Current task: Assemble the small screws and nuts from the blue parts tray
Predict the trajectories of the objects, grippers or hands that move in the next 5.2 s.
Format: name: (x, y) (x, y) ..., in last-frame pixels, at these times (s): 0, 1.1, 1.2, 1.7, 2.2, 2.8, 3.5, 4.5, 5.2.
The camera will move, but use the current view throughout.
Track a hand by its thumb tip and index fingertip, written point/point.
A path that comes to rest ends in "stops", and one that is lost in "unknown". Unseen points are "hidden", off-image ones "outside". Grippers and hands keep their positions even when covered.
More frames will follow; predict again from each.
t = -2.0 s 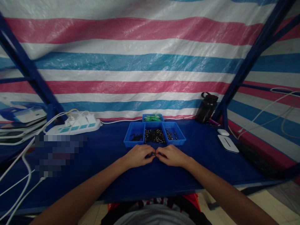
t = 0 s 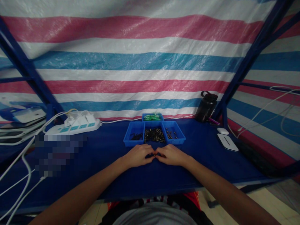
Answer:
left hand: (153, 158)/(153, 157) (152, 155)/(154, 154) (153, 155)/(154, 153) (153, 153)/(154, 151) (153, 154)/(155, 152) (154, 154)/(155, 154) (155, 155)/(156, 155) (149, 149)/(146, 141) (149, 149)/(146, 141)
right hand: (158, 157)/(158, 157) (155, 157)/(156, 157) (155, 156)/(156, 157) (156, 153)/(155, 154) (156, 155)/(156, 155) (157, 155)/(157, 154) (156, 156)/(157, 154) (168, 135)/(168, 134) (159, 154)/(158, 154)

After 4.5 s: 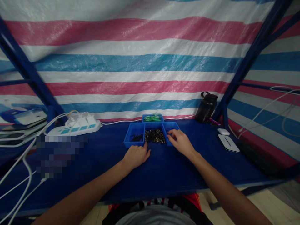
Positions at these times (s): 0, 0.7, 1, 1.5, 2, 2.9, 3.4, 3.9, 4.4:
left hand: (149, 151)/(147, 142) (150, 150)/(146, 142) (150, 150)/(146, 140) (150, 150)/(147, 141) (150, 150)/(146, 140) (149, 149)/(145, 148) (151, 152)/(148, 153) (151, 156)/(150, 156) (154, 158)/(153, 157)
right hand: (169, 136)/(168, 135) (160, 155)/(158, 155) (159, 155)/(159, 155) (160, 155)/(159, 156) (160, 155)/(159, 155) (159, 155)/(159, 155) (160, 155)/(159, 155) (159, 157)/(158, 156) (157, 157)/(159, 158)

